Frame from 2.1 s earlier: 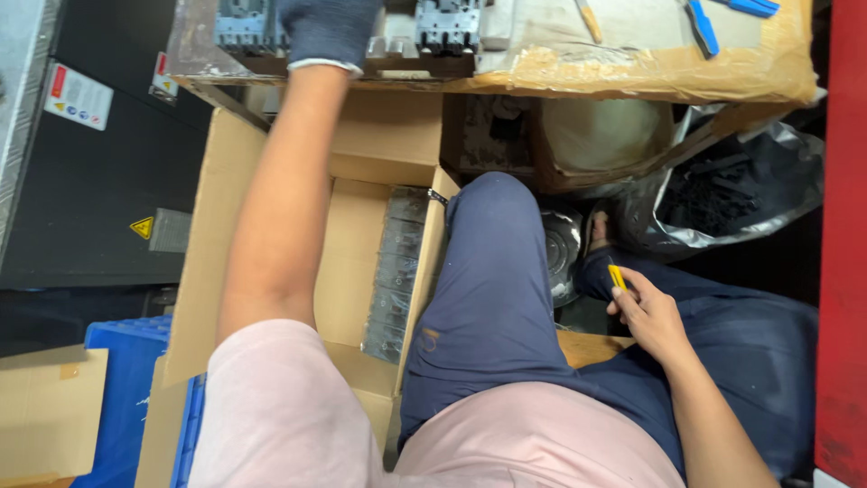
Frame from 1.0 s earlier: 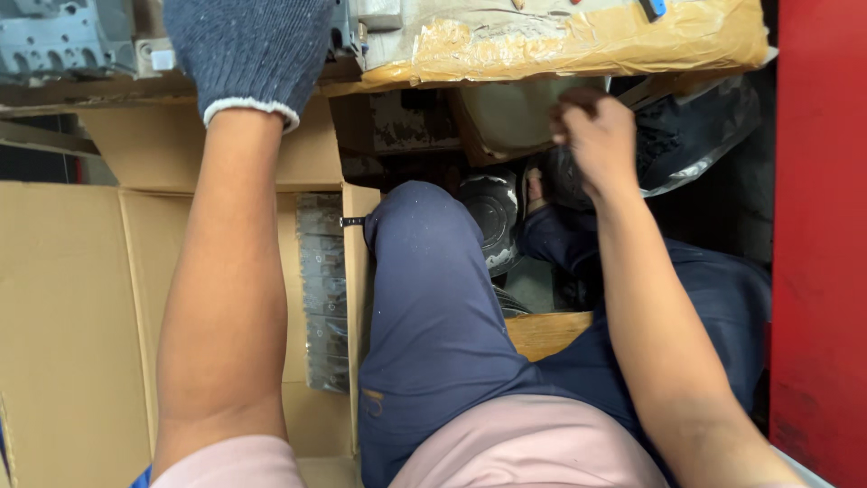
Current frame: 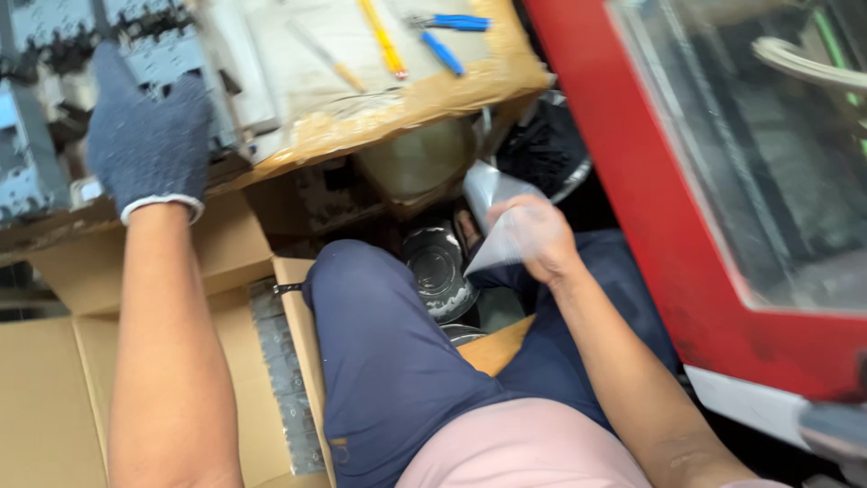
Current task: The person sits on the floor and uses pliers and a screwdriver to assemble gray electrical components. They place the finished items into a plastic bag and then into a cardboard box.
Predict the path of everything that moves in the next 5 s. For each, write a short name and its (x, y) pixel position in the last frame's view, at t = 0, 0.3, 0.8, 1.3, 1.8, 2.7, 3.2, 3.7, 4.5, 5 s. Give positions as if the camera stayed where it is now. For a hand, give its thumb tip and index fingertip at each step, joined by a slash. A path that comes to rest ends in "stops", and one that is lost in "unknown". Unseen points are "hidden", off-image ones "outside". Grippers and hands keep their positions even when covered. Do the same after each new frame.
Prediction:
gray plastic breaker housing: (173, 79) (159, 83) (460, 255) (463, 242) (450, 235) (503, 305) (506, 306) (500, 303) (507, 298) (494, 278)
clear plastic bag: (501, 220) (543, 258) (547, 268) (517, 237) (490, 263) (539, 206) (539, 198) (547, 192) (542, 205) (513, 225)
left hand: (178, 103)/(104, 47) (215, 120)/(124, 48) (451, 277)/(471, 232) (454, 252)/(469, 232) (442, 240)/(452, 224) (494, 294)/(518, 271) (494, 294)/(518, 270) (486, 294)/(511, 259) (498, 293)/(509, 238) (493, 277)/(494, 227)
right hand: (513, 210)/(503, 208) (542, 232)/(525, 235) (524, 262)/(506, 273) (526, 253)/(497, 270) (497, 248)/(494, 258) (569, 185)/(542, 192) (573, 189)/(547, 199) (571, 190)/(546, 196) (557, 201)/(540, 214) (527, 226)/(509, 235)

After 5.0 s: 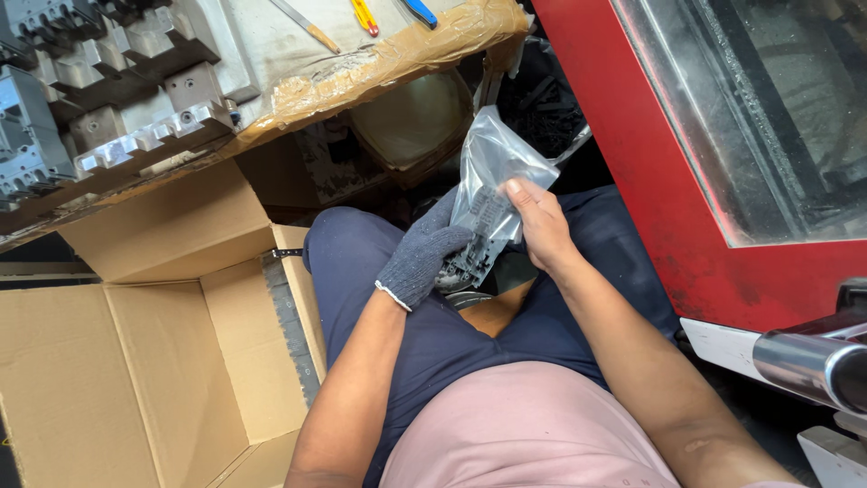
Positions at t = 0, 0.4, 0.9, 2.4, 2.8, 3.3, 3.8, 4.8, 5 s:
gray plastic breaker housing: (477, 237) (464, 225) (470, 219) (480, 259) (485, 227) (200, 280) (215, 280) (206, 297) (206, 297)
clear plastic bag: (496, 183) (467, 184) (480, 185) (478, 254) (486, 221) (194, 278) (216, 278) (206, 297) (206, 297)
left hand: (468, 234)/(474, 185) (454, 210)/(460, 182) (458, 208)/(468, 191) (456, 212)/(459, 196) (471, 228)/(463, 196) (170, 279)/(164, 270) (212, 282)/(220, 280) (442, 226)/(436, 197) (478, 222)/(473, 205)
right hand: (514, 185)/(498, 195) (494, 216)/(502, 185) (483, 215)/(495, 219) (504, 219)/(452, 251) (484, 230)/(472, 206) (433, 260)/(427, 226) (446, 252)/(442, 224) (473, 239)/(469, 217) (476, 239)/(473, 215)

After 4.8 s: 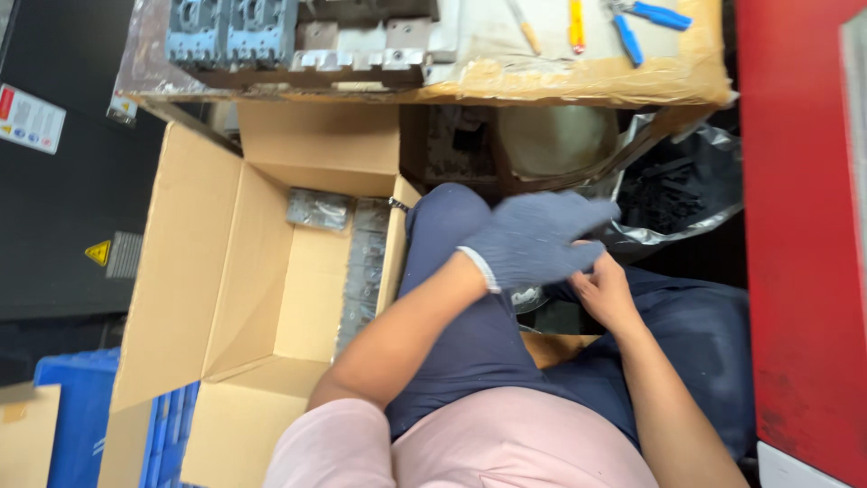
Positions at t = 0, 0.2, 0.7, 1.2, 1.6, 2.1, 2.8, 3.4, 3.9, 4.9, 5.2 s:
left hand: (589, 247)/(593, 218) (599, 259)/(598, 241) (573, 278)/(578, 265) (561, 283)/(557, 279) (558, 283)/(557, 279) (555, 285)/(553, 281) (561, 261)/(558, 252) (532, 288)/(529, 278) (549, 282)/(548, 273) (563, 294)/(563, 287) (549, 303)/(549, 289)
right hand: (572, 272)/(575, 250) (575, 273)/(582, 250) (564, 287)/(568, 271) (556, 292)/(566, 280) (553, 293)/(566, 282) (553, 293)/(566, 281) (562, 262)/(562, 244) (564, 247)/(560, 244) (549, 294)/(558, 281) (551, 304)/(557, 291) (551, 315)/(551, 296)

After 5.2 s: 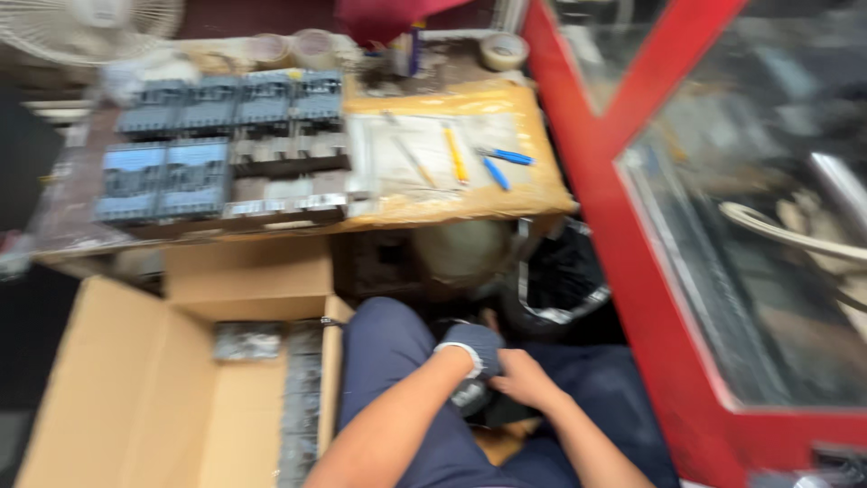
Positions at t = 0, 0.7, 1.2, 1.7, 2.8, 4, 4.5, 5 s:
left hand: (486, 369)/(484, 358) (490, 375)/(494, 353) (487, 377)/(488, 357) (490, 378)/(493, 322) (486, 378)/(485, 364) (528, 383)/(513, 366) (536, 391)/(523, 373) (531, 397)/(520, 375)
right hand: (489, 381)/(486, 363) (490, 385)/(485, 368) (488, 385)/(484, 371) (486, 386)/(485, 373) (485, 383)/(483, 370) outside/(657, 449) outside/(754, 477) outside/(748, 480)

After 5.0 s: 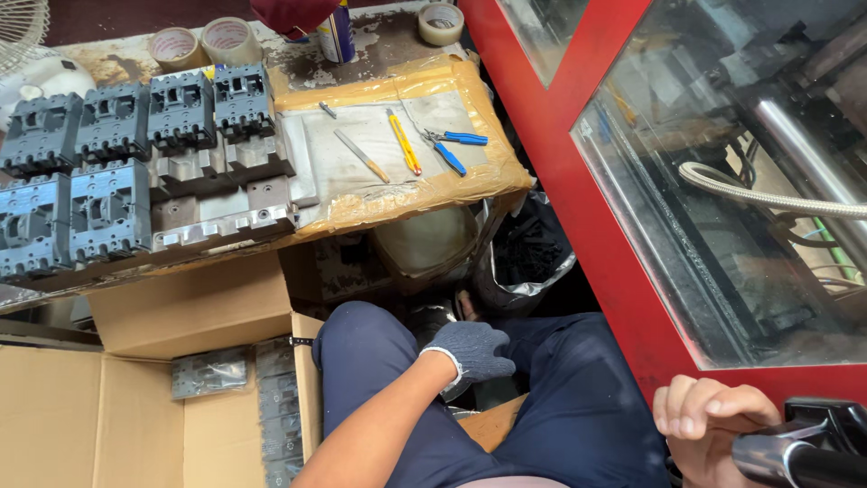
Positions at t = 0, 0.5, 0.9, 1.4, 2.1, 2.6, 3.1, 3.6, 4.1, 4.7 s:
red sliding machine door with window and black handle: (711, 197) (711, 197) (711, 197) (741, 93) (621, 10) (653, 12) (603, 13) (586, 50) (745, 218) (698, 286)
gray plastic breaker housing: hidden hidden hidden hidden hidden hidden hidden (576, 323) (518, 328) (449, 334)
left hand: (511, 370)/(497, 350) (510, 370)/(497, 346) (513, 358)/(504, 339) (784, 283)/(807, 176) (650, 76)/(652, 43) (647, 92)/(655, 36) (630, 84)/(631, 54) (631, 135)/(635, 109) (842, 456)/outside (467, 336)/(450, 281)
right hand: (774, 449)/(714, 412) (786, 459)/(708, 408) outside/(697, 389) (649, 280)/(624, 251) outside (851, 81)/(843, 91) (866, 62)/(842, 75) (591, 353)/(592, 333) (548, 408)/(550, 393) (501, 318)/(502, 304)

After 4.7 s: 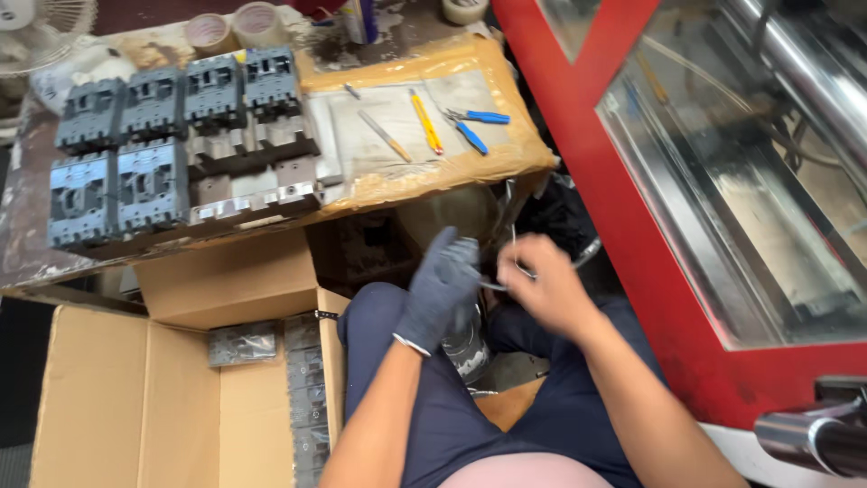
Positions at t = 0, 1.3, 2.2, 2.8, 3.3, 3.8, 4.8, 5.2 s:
gray plastic breaker housing: (461, 278) (467, 256) (473, 257) (506, 250) (463, 245) (478, 238) (436, 212) (418, 215)
blue-handled cutting pliers: (469, 125) (504, 289) (531, 255) (546, 221) (510, 285) (512, 294) (457, 109) (452, 100)
small metal file with tan handle: (385, 136) (385, 136) (385, 136) (385, 136) (385, 136) (385, 136) (385, 136) (351, 109)
left hand: (478, 278)/(462, 228) (454, 239)/(474, 211) (454, 234)/(477, 207) (503, 282)/(505, 246) (445, 230)/(482, 223) (488, 260)/(482, 216) (424, 211)/(427, 194) (416, 209)/(418, 190)
right hand: (512, 263)/(513, 250) (501, 309)/(516, 275) (540, 268)/(537, 256) (550, 228)/(540, 228) (503, 296)/(513, 264) (504, 300)/(506, 272) (450, 116)/(461, 89) (376, 126)/(371, 112)

